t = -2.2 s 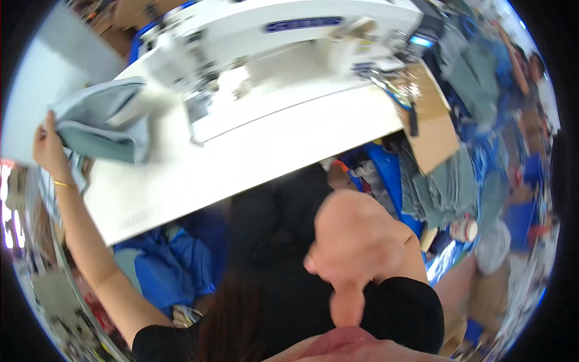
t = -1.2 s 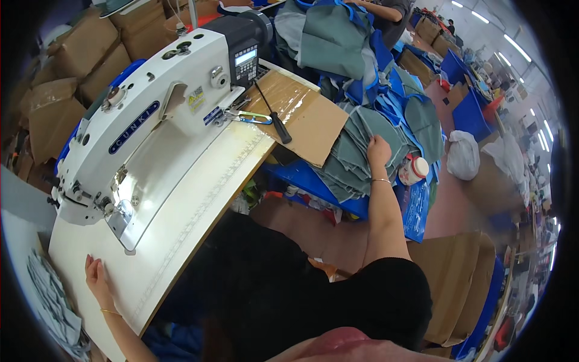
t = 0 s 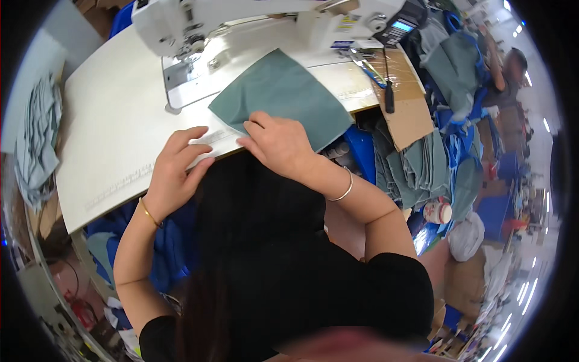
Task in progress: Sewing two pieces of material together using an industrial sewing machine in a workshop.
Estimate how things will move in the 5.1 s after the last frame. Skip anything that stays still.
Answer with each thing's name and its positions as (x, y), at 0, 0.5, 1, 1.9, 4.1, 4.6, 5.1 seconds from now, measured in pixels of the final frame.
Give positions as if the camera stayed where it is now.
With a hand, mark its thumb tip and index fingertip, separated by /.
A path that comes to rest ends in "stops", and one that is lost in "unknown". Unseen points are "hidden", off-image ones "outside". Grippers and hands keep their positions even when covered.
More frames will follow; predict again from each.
grey-green square fabric panel: (280, 98) (280, 116) (268, 106) (282, 118) stops
left hand: (206, 160)/(205, 150) (223, 158)/(221, 133) unknown
right hand: (246, 136)/(251, 125) (289, 119)/(284, 102) (260, 111)/(253, 97) (356, 235)/(361, 234) unknown

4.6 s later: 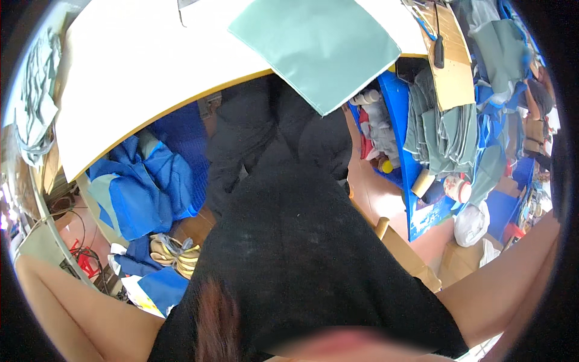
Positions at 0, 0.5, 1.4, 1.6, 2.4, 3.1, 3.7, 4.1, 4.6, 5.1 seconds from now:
grey-green square fabric panel: (317, 50) (317, 50) (282, 28) (277, 44) (268, 49) (272, 52) (269, 53) (268, 55) (290, 21) (337, 47)
blue mesh fabric piece: hidden hidden hidden hidden (128, 206) (128, 206) (149, 197) (126, 212) (202, 116) (257, 49)
left hand: (222, 345)/(224, 359) (204, 353)/outside (252, 121)/(256, 83) (260, 134)/(254, 79) (249, 108)/(248, 76) (111, 159)/(101, 158) (128, 221)/(133, 229) (108, 233)/(109, 233) (188, 51)/(190, 46) (218, 13)/(218, 14)

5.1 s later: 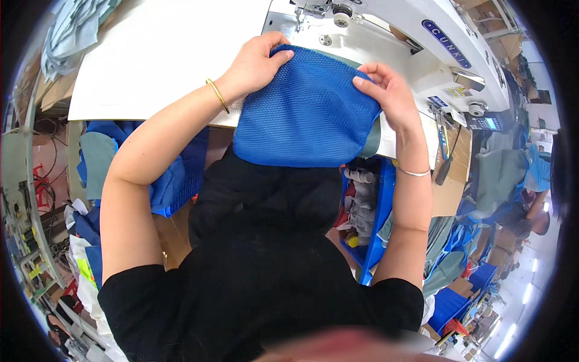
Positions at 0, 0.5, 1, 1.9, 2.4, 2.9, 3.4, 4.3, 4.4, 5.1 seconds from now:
grey-green square fabric panel: (369, 140) (295, 115) (283, 105) (299, 103) (296, 119) (304, 131) (293, 145) (285, 118) (285, 117) hidden
blue mesh fabric piece: (306, 109) (373, 134) (328, 118) (330, 119) (326, 119) (328, 126) (326, 123) (332, 116) (331, 116) (343, 118)
left hand: (290, 55)/(289, 54) (320, 48)/(319, 61) (261, 159)/(262, 154) (279, 153)/(291, 173) (289, 169)/(293, 177) (255, 148)/(276, 169) (287, 165)/(284, 170) (287, 158)/(283, 170) (288, 157)/(284, 168) (307, 156)/(287, 170)
right hand: (354, 80)/(354, 73) (423, 100)/(411, 100) (363, 80)/(367, 82) (314, 50)/(321, 49) (310, 45)/(321, 43) (317, 45)/(328, 41) (311, 48)/(323, 47) (308, 46)/(319, 50) (308, 45)/(319, 49) (322, 48)/(334, 50)

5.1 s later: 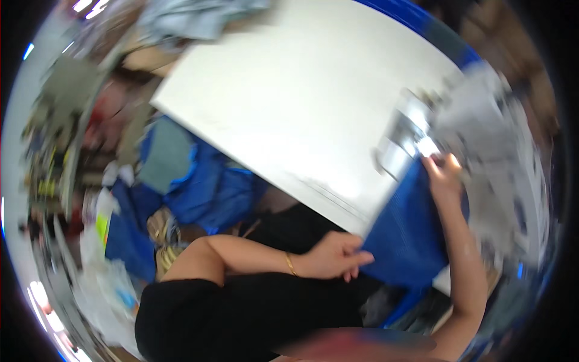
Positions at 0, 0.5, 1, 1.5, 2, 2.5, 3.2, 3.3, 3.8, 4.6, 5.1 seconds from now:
grey-green square fabric panel: hidden hidden (359, 236) (425, 172) (360, 227) (361, 223) (356, 229) (355, 225) (349, 216) (353, 224) (353, 224)
blue mesh fabric piece: (412, 231) (400, 238) (414, 237) (412, 232) (409, 225) (411, 223) (414, 228) (413, 227) (409, 218) (401, 213) (405, 210)
left hand: (371, 257)/(348, 261) (359, 252)/(342, 238) (408, 179)/(408, 179) (409, 183)/(407, 187) (417, 160)/(414, 160) (418, 155)/(414, 158) (420, 166)/(413, 170) (418, 158)/(413, 163) (402, 137)/(397, 136) (349, 39)/(344, 37) outside
right hand: (422, 155)/(429, 159) (435, 165)/(436, 167) (427, 177)/(432, 176) (429, 178)/(425, 178) (429, 166)/(431, 164) (430, 163)/(429, 163) (433, 180)/(436, 177) (434, 179)/(436, 171) (420, 163)/(413, 151) (426, 189)/(428, 166) (417, 214)/(422, 190)

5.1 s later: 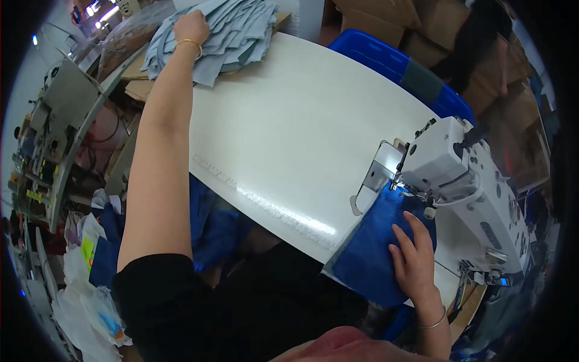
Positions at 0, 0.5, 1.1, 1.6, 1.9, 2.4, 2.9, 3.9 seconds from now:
blue mesh fabric piece: (380, 246) (403, 333) stops
grey-green hemmed fabric panel: (204, 38) (197, 73) (222, 349) (288, 308) (294, 334) (291, 345) (279, 346) (285, 303)
left hand: (202, 17)/(198, 18) (210, 97)/(209, 95) (256, 303)/(250, 272) (302, 229)/(310, 220) (332, 249)/(339, 235) (331, 283)/(343, 273) (320, 295)/(345, 286) (115, 147)/(127, 151)
right hand: (393, 249)/(396, 228) (337, 243)/(343, 210) (295, 295)/(309, 287) (341, 277)/(351, 262) (333, 276)/(374, 248) (319, 283)/(358, 267) (323, 285)/(334, 271) (339, 297)/(379, 262)

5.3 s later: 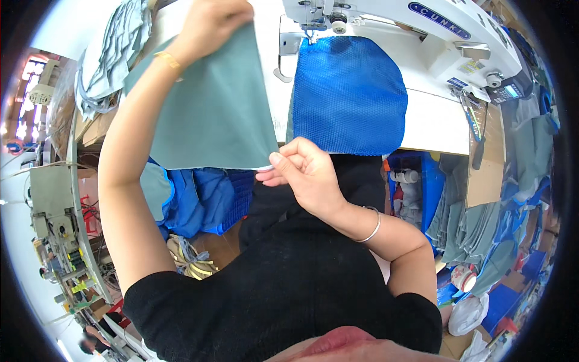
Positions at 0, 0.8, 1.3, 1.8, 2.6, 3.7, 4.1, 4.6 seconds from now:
blue mesh fabric piece: (348, 97) (348, 97) (348, 97) (348, 100) (354, 110) (365, 115) stops
grey-green hemmed fabric panel: (213, 109) (234, 95) (236, 96) (234, 100) (233, 102) (247, 117) stops
left hand: (243, 16)/(246, 8) (300, 42)/(299, 40) (301, 54)/(299, 42) (305, 71)/(303, 52) (306, 73)/(304, 53) (320, 99)/(320, 69) (321, 98)/(321, 69) (321, 93)/(322, 65)
right hand: (271, 154)/(272, 159) (288, 142)/(289, 150) (290, 145)/(289, 152) (338, 71)/(347, 51) (333, 52)/(342, 49) (343, 66)/(327, 60) (344, 69)/(332, 62) (345, 69)/(332, 63)

